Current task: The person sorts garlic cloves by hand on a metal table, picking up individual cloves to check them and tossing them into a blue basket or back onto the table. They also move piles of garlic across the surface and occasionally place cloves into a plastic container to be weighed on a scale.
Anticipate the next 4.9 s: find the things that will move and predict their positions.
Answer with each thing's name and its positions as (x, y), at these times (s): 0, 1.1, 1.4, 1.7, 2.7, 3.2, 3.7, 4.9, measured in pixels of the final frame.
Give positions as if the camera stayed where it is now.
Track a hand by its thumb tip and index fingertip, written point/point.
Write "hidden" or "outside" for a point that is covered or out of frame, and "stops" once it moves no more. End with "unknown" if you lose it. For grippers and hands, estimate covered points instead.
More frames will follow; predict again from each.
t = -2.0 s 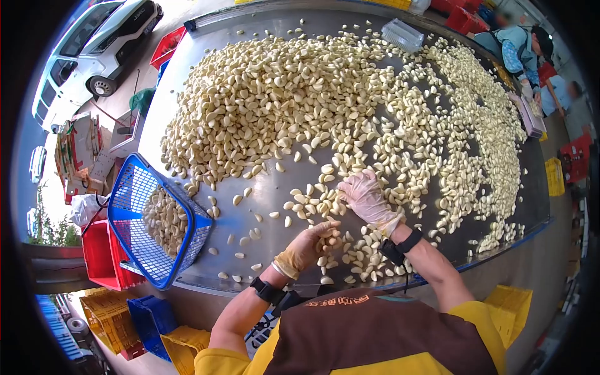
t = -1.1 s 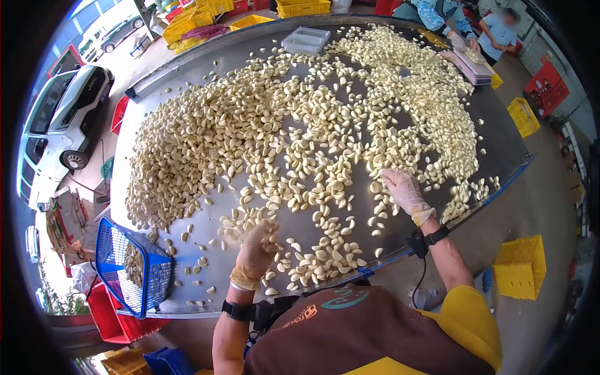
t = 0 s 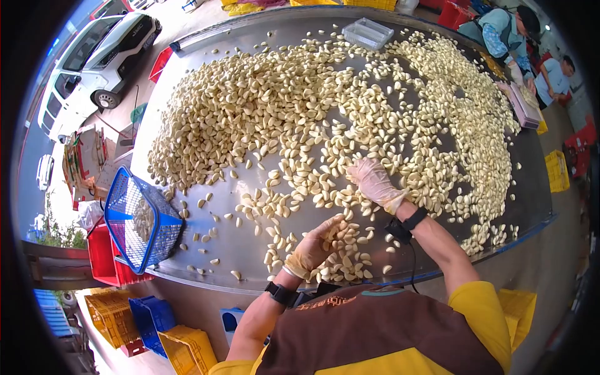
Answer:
handful of garlic cloves: (333, 238) (247, 283) (242, 261) (233, 259) hidden hidden hidden hidden
left hand: (329, 220)/(342, 220) (232, 278)/(239, 271) (230, 253)/(236, 246) (223, 248)/(230, 245) (135, 221)/(123, 214) (313, 251)/(319, 240) (384, 239)/(390, 236) (342, 245)/(341, 244)
right hand: (352, 177)/(352, 174) (291, 237)/(286, 237) (260, 255)/(250, 250) (296, 252)/(291, 247) (330, 212)/(323, 189) (403, 203)/(406, 194) (430, 201)/(427, 184) (393, 222)/(388, 218)

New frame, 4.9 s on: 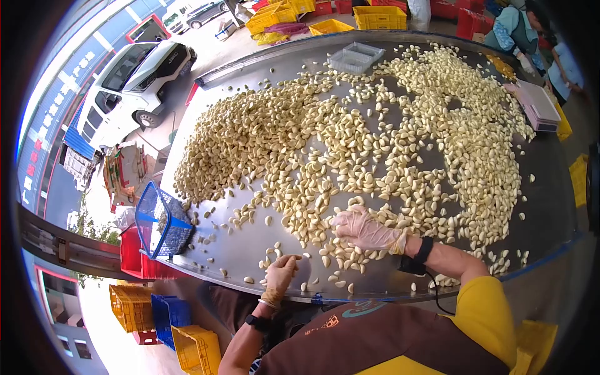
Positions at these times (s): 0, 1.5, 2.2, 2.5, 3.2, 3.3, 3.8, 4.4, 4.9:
handful of garlic cloves: hidden (320, 213) (299, 232) (308, 209) (304, 206) (300, 203) (293, 203) (304, 203) (299, 205)
left hand: (295, 256)/(298, 256) (317, 199)/(324, 193) (293, 221)/(302, 211) (301, 197)/(310, 190) (298, 197)/(307, 192) (294, 194)/(303, 188) (287, 192)/(296, 188) (294, 192)/(308, 189) (294, 194)/(303, 188)
right hand: (344, 241)/(339, 236) (377, 200)/(378, 195) (279, 130)/(260, 108) (328, 136)/(335, 116) (373, 151)/(367, 140) (350, 138)/(348, 133) (355, 150)/(352, 144) (318, 172)/(317, 161) (431, 187)/(432, 172)

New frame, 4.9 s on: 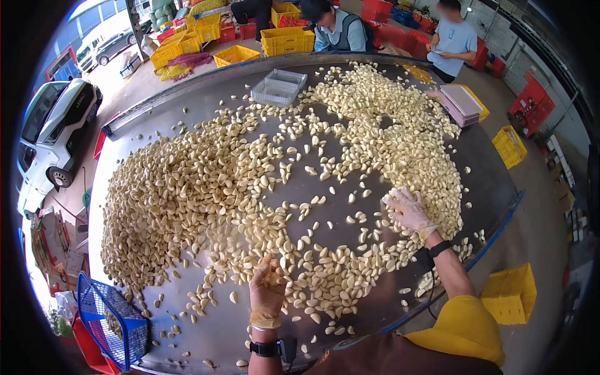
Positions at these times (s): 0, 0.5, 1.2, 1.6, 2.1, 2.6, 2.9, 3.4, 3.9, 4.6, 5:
handful of garlic cloves: (274, 277) (283, 278) (302, 281) (279, 279) (227, 280) hidden hidden hidden hidden hidden hidden
large garlic clove: hidden hidden hidden hidden (171, 207) (219, 251) (251, 262) (274, 266) (279, 265) (293, 269) (309, 269)
left hand: (264, 266)/(269, 256) (275, 266)/(283, 260) (309, 272)/(307, 273) (279, 267)/(282, 271) (209, 270)/(215, 265) (218, 263)/(231, 258) (256, 263)/(257, 269) (276, 270)/(283, 280) (272, 262)/(281, 278) (298, 271)/(301, 278) (297, 273)/(308, 288)
right hand: (391, 212)/(387, 197) (361, 180)/(360, 173) (312, 273)/(311, 271) (284, 264)/(280, 262) (169, 208)/(169, 202) (226, 244)/(218, 238) (253, 259)/(253, 254) (276, 266)/(272, 260) (282, 261)/(285, 254) (293, 253)/(284, 247) (306, 256)/(303, 259)

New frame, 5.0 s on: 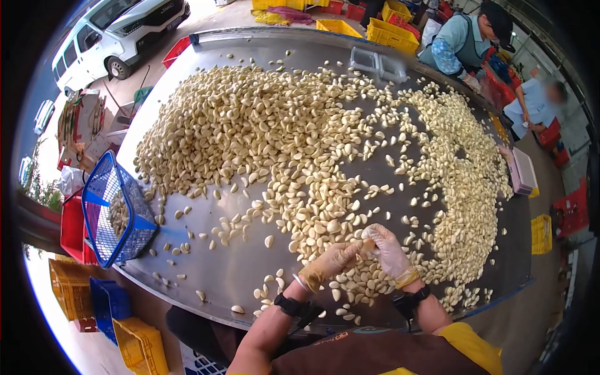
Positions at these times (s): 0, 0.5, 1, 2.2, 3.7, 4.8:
handful of garlic cloves: hidden hidden (312, 228) hidden hidden (364, 258)
large garlic clove: (367, 245) (354, 249) (336, 218) (337, 245) (347, 226) (370, 245)
left hand: (360, 242)/(357, 261) (364, 254)/(352, 258) (306, 211)/(318, 217) (326, 217)/(341, 248) (342, 225)/(349, 239) (355, 238)/(371, 245)
right hand: (367, 231)/(362, 234) (359, 237)/(362, 235) (337, 225)/(335, 207) (342, 238)/(338, 238) (352, 222)/(345, 219) (372, 248)/(371, 246)

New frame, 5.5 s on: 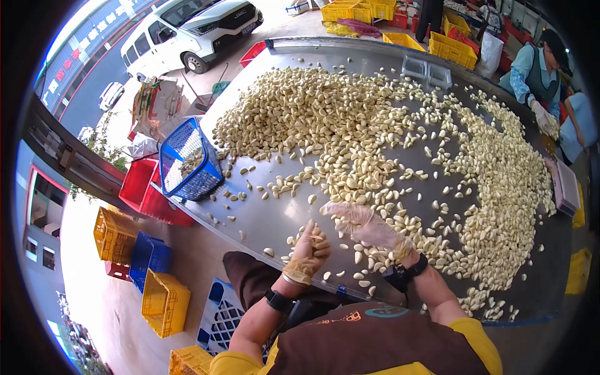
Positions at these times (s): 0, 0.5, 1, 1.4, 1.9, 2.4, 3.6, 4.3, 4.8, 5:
left hand: (308, 221)/(311, 234) (175, 154)/(175, 158) (289, 190)/(303, 203) (335, 201)/(341, 208) (384, 252)/(390, 261) (382, 253)/(388, 260) (392, 249)/(400, 260) (391, 253)/(400, 263) (394, 258)/(389, 267) (397, 267)/(394, 270)
right hand: (337, 231)/(329, 215) (325, 192)/(326, 191) (281, 211)/(285, 201) (438, 265)/(442, 262) (404, 257)/(408, 259) (385, 255)/(388, 252) (431, 248)/(431, 242) (404, 254)/(406, 245) (395, 253)/(396, 246) (401, 258)/(402, 254)

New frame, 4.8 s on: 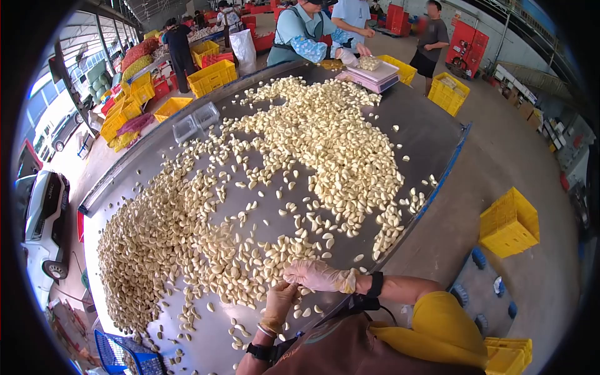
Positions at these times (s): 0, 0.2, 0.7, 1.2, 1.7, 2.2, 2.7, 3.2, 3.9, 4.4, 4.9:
handful of garlic cloves: (292, 291) (295, 289) (307, 275) (280, 251) (287, 252) (289, 253) (289, 253) (289, 250) (290, 253) (297, 255) (295, 252)
left hand: (294, 282)/(300, 289) (304, 284)/(306, 287) (305, 263)/(311, 264) (270, 244)/(274, 238) (279, 244)/(285, 239) (280, 246)/(286, 237) (276, 245)/(286, 243) (278, 243)/(287, 236) (282, 246)/(286, 239) (285, 244)/(299, 241) (285, 242)/(293, 239)
right hand: (289, 279)/(286, 273) (296, 277)/(294, 274) (324, 213)/(321, 201) (324, 184)/(321, 181) (319, 198)/(319, 198) (301, 165)/(301, 163) (327, 165)/(333, 147) (296, 197)/(291, 193) (333, 180)/(331, 178) (314, 199)/(313, 196) (319, 205)/(321, 181)

